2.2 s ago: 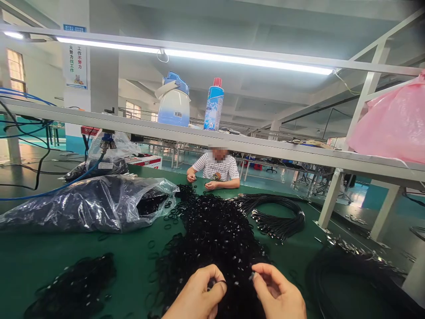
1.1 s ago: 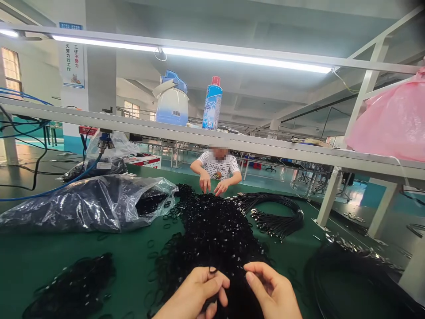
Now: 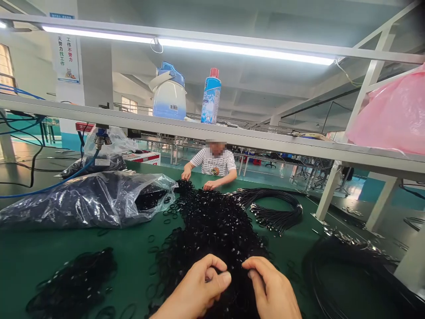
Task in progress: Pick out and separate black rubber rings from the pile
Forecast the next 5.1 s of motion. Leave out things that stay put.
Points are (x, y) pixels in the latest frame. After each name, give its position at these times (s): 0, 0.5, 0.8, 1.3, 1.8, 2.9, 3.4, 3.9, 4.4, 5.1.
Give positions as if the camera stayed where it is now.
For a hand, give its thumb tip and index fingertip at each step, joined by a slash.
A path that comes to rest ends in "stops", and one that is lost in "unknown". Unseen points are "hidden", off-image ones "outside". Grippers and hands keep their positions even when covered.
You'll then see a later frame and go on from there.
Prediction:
black rubber ring: (230, 275) (229, 273) (217, 263) (219, 265) (219, 270) (220, 268) (221, 277) (217, 269) (203, 250) (222, 269)
black rubber ring: hidden hidden hidden hidden (241, 271) (241, 279) (242, 278) (238, 286) (246, 279) (236, 287)
left hand: (233, 272)/(227, 271) (231, 262)/(238, 284) (224, 259)/(222, 269) (227, 257)/(221, 271) (230, 262)/(226, 273) (227, 261)/(228, 273) (232, 267)/(229, 275) (231, 263)/(230, 268) (213, 241)/(215, 241) (228, 267)/(229, 259)
right hand: (253, 269)/(242, 268) (232, 280)/(229, 288) (242, 269)/(244, 277) (245, 266)/(246, 269) (243, 270)/(240, 265) (237, 271)/(241, 274) (239, 269)/(244, 270) (232, 280)/(235, 278) (242, 268)/(245, 268) (227, 282)/(229, 281)

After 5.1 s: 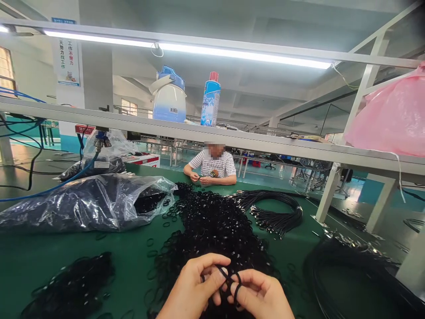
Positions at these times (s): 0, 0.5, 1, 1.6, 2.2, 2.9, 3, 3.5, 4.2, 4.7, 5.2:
black rubber ring: (222, 273) (222, 287) (211, 263) (228, 275) hidden hidden hidden hidden hidden hidden hidden
black rubber ring: (236, 292) hidden hidden (250, 289) (246, 299) (242, 311) (249, 299) (247, 286) (254, 287) hidden hidden
left hand: (229, 271)/(230, 263) (232, 280)/(229, 281) (220, 260)/(215, 270) (230, 273)/(232, 279) (223, 263)/(226, 265) (223, 267)/(225, 257) (223, 264)/(224, 257) (224, 272)/(230, 260) (223, 275)/(228, 274) (216, 281)/(232, 269) (211, 259)/(221, 265)

